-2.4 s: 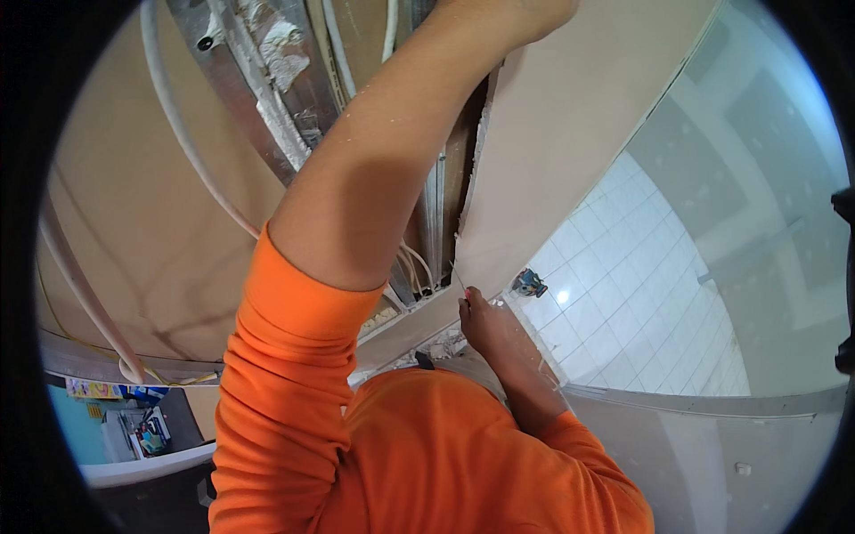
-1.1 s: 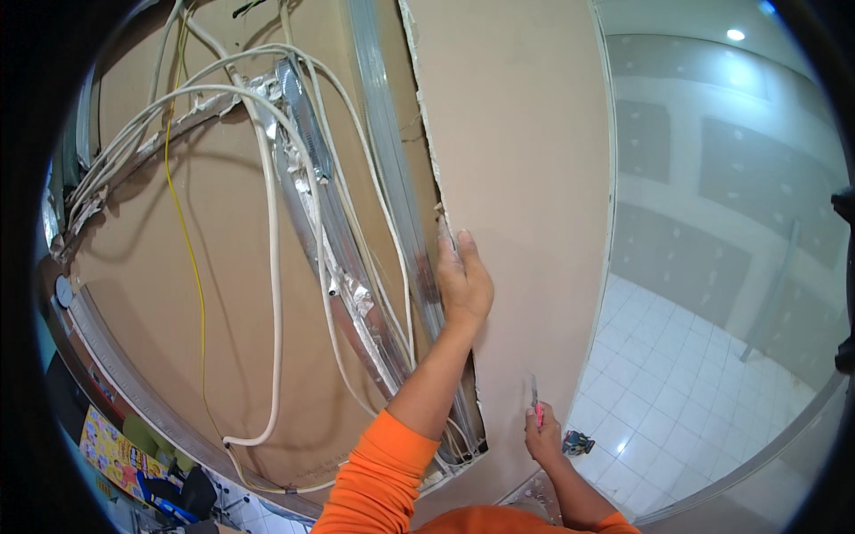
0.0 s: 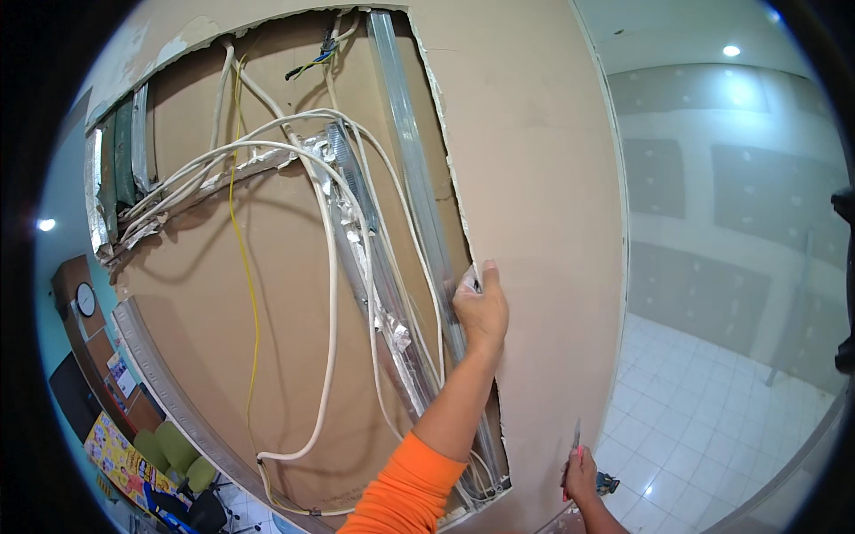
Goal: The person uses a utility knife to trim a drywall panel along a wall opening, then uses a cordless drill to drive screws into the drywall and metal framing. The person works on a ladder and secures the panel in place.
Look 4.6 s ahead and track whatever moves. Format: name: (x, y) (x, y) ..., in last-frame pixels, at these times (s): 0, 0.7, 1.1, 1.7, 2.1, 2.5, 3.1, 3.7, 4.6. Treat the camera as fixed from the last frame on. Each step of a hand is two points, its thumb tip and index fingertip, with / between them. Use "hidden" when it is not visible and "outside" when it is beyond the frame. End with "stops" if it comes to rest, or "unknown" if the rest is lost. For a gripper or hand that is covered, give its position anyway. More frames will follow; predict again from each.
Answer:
red utility knife: (574, 457) (494, 81) (448, 37) (448, 29) outside (442, 25) (443, 20) (440, 9) outside
left hand: (491, 260)/(483, 264) (504, 280)/(496, 287) (508, 279)/(502, 284) (511, 279)/(508, 282) (512, 278)/(509, 282) (511, 276)/(506, 274) (512, 276)/(511, 280) (512, 276)/(511, 275) (515, 289)/(512, 290)
right hand: (573, 449)/(569, 454) (497, 92)/(509, 76) (450, 37)/(471, 32) (452, 21)/(476, 14) outside (443, 24)/(469, 17) (443, 23)/(469, 13) (443, 11)/(467, 5) outside

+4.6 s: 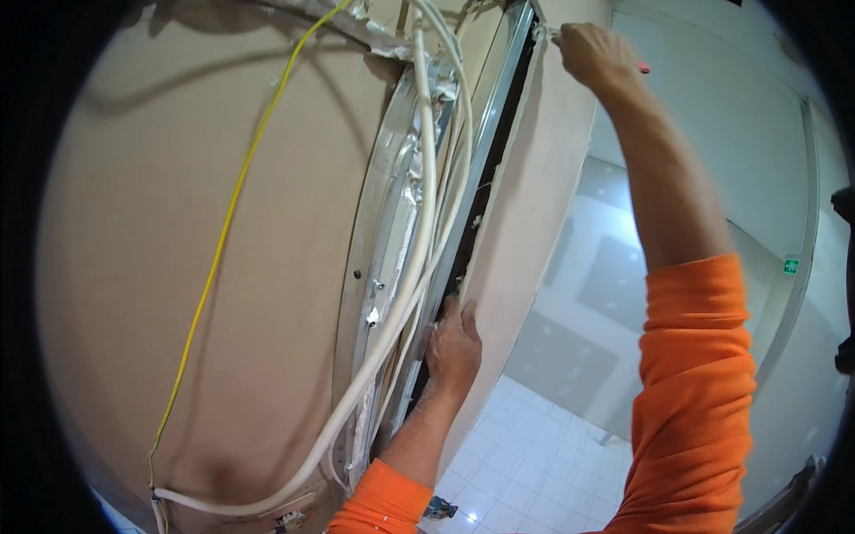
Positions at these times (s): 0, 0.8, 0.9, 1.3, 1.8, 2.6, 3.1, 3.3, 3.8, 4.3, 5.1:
red utility knife: (556, 36) (576, 37) (574, 31) (565, 20) (553, 21) (575, 26) (554, 24) (563, 133) (533, 403) outside outside
left hand: (471, 305)/(460, 305) (467, 303)/(451, 299) (468, 303)/(451, 296) (467, 303)/(453, 296) (468, 303)/(458, 300) (462, 340)/(436, 306) (434, 369)/(427, 328) (436, 369)/(424, 327) (441, 363)/(412, 328) (444, 362)/(403, 324) (428, 375)/(445, 351)
right hand: (561, 37)/(573, 42) (583, 40)/(588, 45) (584, 33)/(586, 36) (593, 33)/(591, 36) (572, 25)/(575, 24) (551, 36)/(567, 44) (543, 32)/(548, 36) unknown

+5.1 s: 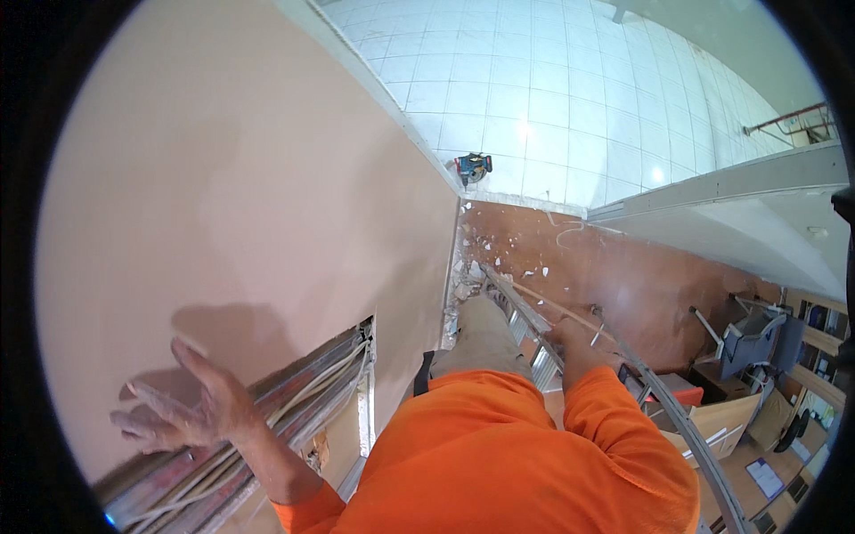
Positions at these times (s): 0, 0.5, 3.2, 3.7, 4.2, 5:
red utility knife: (552, 324) (566, 334) (565, 332) (564, 248) (558, 187) hidden
right hand: (546, 337)/(554, 329) (555, 332)/(563, 332) (563, 332)/(571, 342) (566, 241)/(570, 252) (543, 190)/(545, 196) (467, 172)/(471, 171)

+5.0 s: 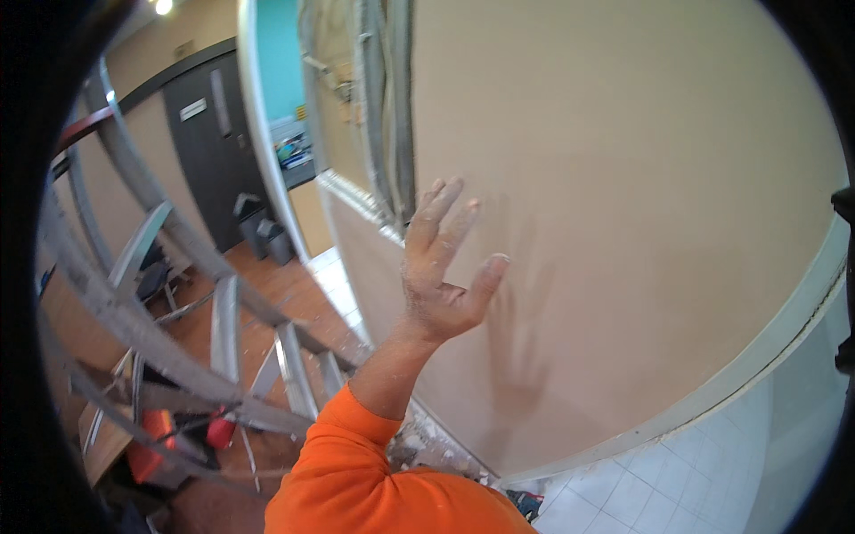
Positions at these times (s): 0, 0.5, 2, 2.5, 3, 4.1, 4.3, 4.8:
red utility knife: hidden hidden (346, 450) (295, 461) (335, 461) (379, 446) (368, 433) (347, 435)
aluminium stepladder: (200, 334) (200, 334) (182, 360) (141, 365) (125, 340) (138, 348) stops
left hand: (497, 256)/(472, 192) (122, 393)/(96, 377) unknown
right hand: (510, 501)/(509, 506) (491, 521)/(496, 524) (343, 421)/(335, 426) (290, 427)/(282, 440) (327, 434)/(326, 447) (384, 433)/(389, 425) (377, 429)/(381, 422) (351, 428)/(355, 431)

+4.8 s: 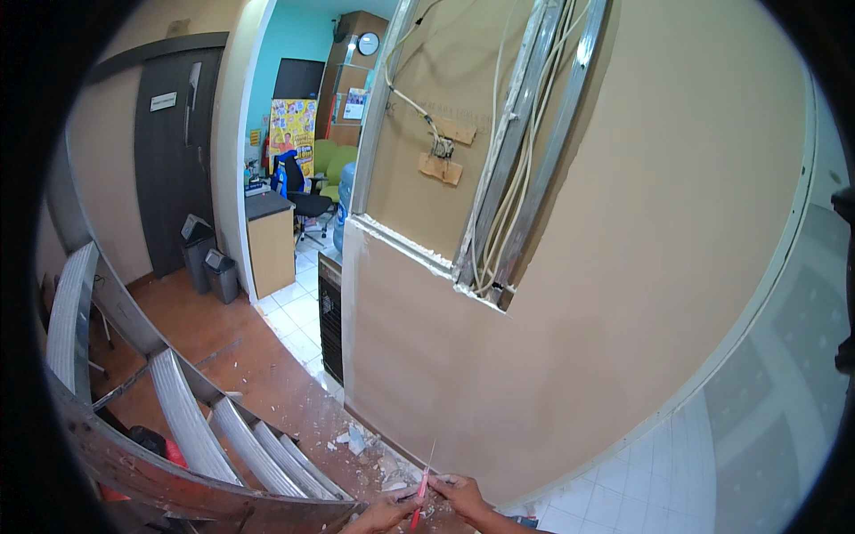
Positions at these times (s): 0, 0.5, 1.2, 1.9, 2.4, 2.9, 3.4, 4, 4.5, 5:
red utility knife: (422, 489) (428, 485) (424, 499) (434, 470) (435, 474) (428, 488) (427, 485) (424, 483) stops

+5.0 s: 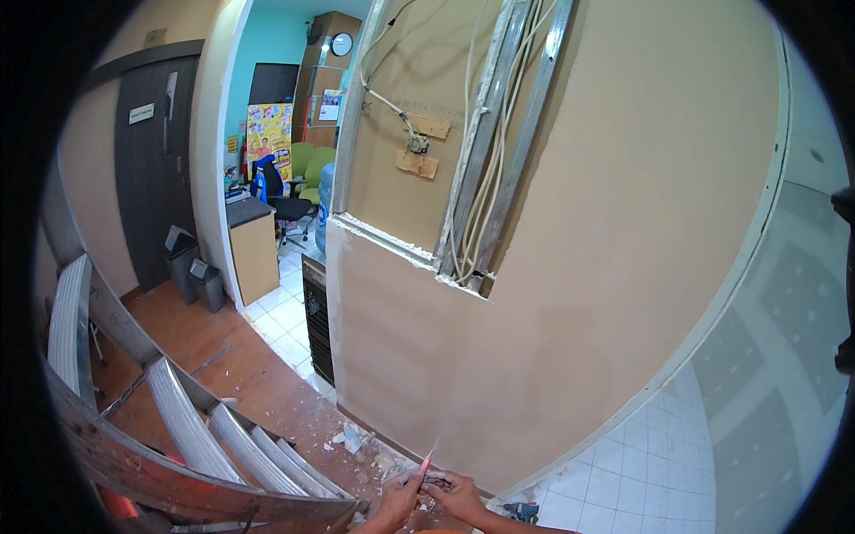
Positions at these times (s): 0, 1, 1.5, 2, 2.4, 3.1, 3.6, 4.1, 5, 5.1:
red utility knife: (423, 466) (427, 472) (425, 470) (432, 467) (439, 461) (456, 452) (478, 427) (506, 428) (529, 481) (528, 480)
left hand: (419, 472)/(428, 476) (417, 481)/(424, 490) (413, 481)/(418, 487) (423, 476)/(423, 483) (428, 468)/(432, 476) (451, 457)/(455, 467) (472, 434)/(474, 431) (497, 424)/(497, 413) (468, 169)/(452, 167) (471, 174)/(454, 171)
right hand: (425, 484)/(424, 478) (426, 481)/(419, 494) (425, 480)/(423, 493) (432, 475)/(426, 487) (439, 468)/(431, 483) (459, 456)/(451, 475) (480, 439)/(466, 442) (510, 435)/(496, 433) (535, 483)/(524, 487) (534, 482)/(523, 486)

